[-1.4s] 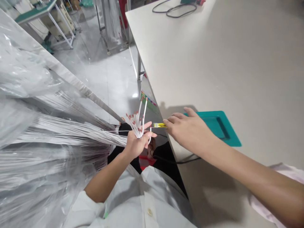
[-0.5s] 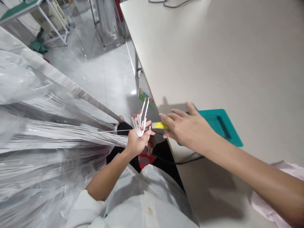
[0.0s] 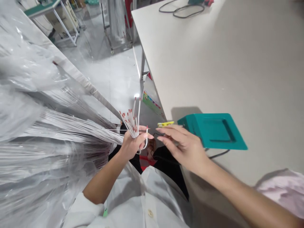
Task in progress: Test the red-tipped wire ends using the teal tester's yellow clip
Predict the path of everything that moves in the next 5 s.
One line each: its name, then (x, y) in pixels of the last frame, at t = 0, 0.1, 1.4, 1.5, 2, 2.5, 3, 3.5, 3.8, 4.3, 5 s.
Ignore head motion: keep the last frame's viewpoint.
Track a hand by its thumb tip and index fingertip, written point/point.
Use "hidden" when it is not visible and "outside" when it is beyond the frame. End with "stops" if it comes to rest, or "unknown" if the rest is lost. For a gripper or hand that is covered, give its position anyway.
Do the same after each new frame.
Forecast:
bundle of white red-tipped wires: (133, 130) (133, 133) (129, 134) (126, 133) (138, 138) (131, 137) (139, 138) (134, 135) (133, 136) (132, 137) (135, 140)
left hand: (147, 134)/(148, 129) (147, 137)/(148, 137) (139, 129)/(139, 127) (131, 126)/(132, 123) (151, 141)/(155, 140) (144, 136)/(147, 136) (148, 145)/(150, 150) (146, 140)/(145, 145) (147, 142)/(147, 146) (146, 145)/(148, 150) (147, 142)/(148, 148)
right hand: (162, 136)/(157, 131) (153, 139)/(149, 136) (160, 130)/(154, 134) (162, 131)/(156, 134) (145, 143)/(142, 151) (147, 141)/(143, 137) (152, 142)/(149, 144) (153, 144)/(147, 143) (156, 136)/(152, 134) (149, 144)/(147, 145) (152, 143)/(150, 143)

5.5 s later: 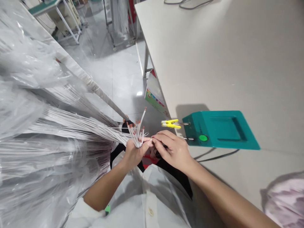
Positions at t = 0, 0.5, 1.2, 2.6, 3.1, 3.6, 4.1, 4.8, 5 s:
bundle of white red-tipped wires: (137, 139) (142, 143) (141, 136) (146, 124) (134, 130) (140, 135) (148, 135) (140, 136) (137, 134)
left hand: (152, 141)/(154, 148) (149, 142)/(151, 142) (153, 139)/(154, 137) (161, 129)/(158, 120) (150, 135)/(151, 133) (156, 140)/(158, 145) (161, 140)/(157, 145) (152, 135)/(156, 136) (151, 134)/(154, 134)
right hand: (156, 140)/(151, 139) (154, 141)/(156, 144) (164, 138)/(161, 134) (172, 127)/(172, 116) (165, 135)/(158, 129) (157, 135)/(157, 140) (155, 135)/(151, 135) (154, 138)/(149, 142) (159, 134)/(155, 133)

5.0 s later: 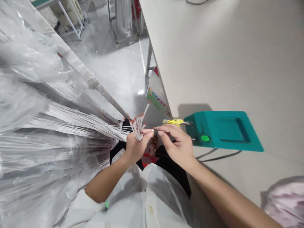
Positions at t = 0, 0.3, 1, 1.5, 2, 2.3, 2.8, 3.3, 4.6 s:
bundle of white red-tipped wires: (137, 132) (146, 133) (136, 134) (137, 136) (136, 132) (137, 134) (133, 131) (139, 136) (141, 138)
left hand: (152, 133)/(155, 132) (155, 138)/(156, 140) (152, 135)/(151, 141) (154, 142)/(151, 149) (152, 138)/(153, 144) (152, 138)/(153, 143) (149, 132)/(150, 140) (154, 140)/(153, 142) (152, 141)/(150, 134)
right hand: (160, 132)/(156, 132) (157, 135)/(156, 137) (155, 132)/(156, 137) (155, 141)/(154, 143) (154, 136)/(152, 137) (154, 134)/(153, 137) (157, 138)/(153, 139) (156, 138)/(151, 137) (156, 140)/(156, 143)

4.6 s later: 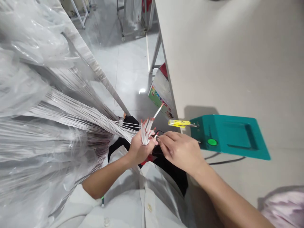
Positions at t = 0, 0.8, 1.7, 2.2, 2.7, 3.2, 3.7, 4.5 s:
bundle of white red-tipped wires: (145, 136) (155, 120) (151, 123) (146, 134) (152, 133) (156, 135) (131, 128) (151, 133)
left hand: (156, 140)/(154, 133) (170, 126)/(169, 117) (164, 127)/(163, 119) (163, 143)/(169, 132) (160, 141)/(161, 143) (161, 145)/(159, 148) (144, 125)/(149, 125) (158, 142)/(156, 147)
right hand: (161, 139)/(161, 142) (194, 124)/(189, 127) (177, 130)/(177, 115) (163, 137)/(161, 142) (159, 140)/(155, 137) (159, 140)/(157, 140) (163, 136)/(164, 137) (165, 143)/(160, 141)

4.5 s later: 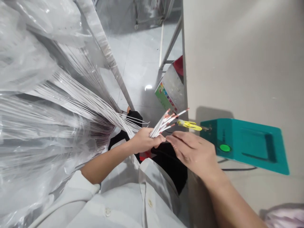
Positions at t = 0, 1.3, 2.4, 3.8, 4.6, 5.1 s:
bundle of white red-tipped wires: (158, 129) (148, 127) (149, 128) (160, 119) (170, 118) (163, 120)
left hand: (164, 139)/(161, 144) (166, 137)/(167, 141) (164, 131)/(165, 137) (175, 124)/(174, 116) (181, 125)/(181, 117) (174, 127)/(173, 116)
right hand: (173, 141)/(167, 139) (170, 135)/(166, 135) (177, 134)/(170, 130) (206, 124)/(194, 121) (196, 126)/(194, 113) (189, 129)/(195, 111)

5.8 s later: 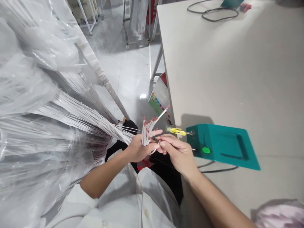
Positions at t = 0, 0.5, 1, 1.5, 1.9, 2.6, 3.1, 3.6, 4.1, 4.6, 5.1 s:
bundle of white red-tipped wires: (146, 137) (144, 135) (142, 131) (153, 139) (144, 136) (149, 138) (144, 135) (147, 140) (141, 137) stops
left hand: (161, 146)/(162, 131) (158, 142)/(157, 130) (154, 134)/(153, 129) (162, 149)/(155, 151) (158, 140)/(159, 147) (158, 147)/(153, 152) (156, 140)/(151, 149) (157, 147)/(154, 154) (155, 145)/(156, 151) (157, 144)/(155, 153) (155, 144)/(156, 149)
right hand: (161, 142)/(158, 140) (165, 135)/(159, 137) (166, 141)/(162, 135) (157, 142)/(156, 145) (161, 141)/(159, 145) (161, 146)/(159, 148) (161, 147)/(156, 146) (159, 147)/(155, 147) (158, 145)/(156, 145) (161, 142)/(160, 145) (164, 137)/(161, 141)

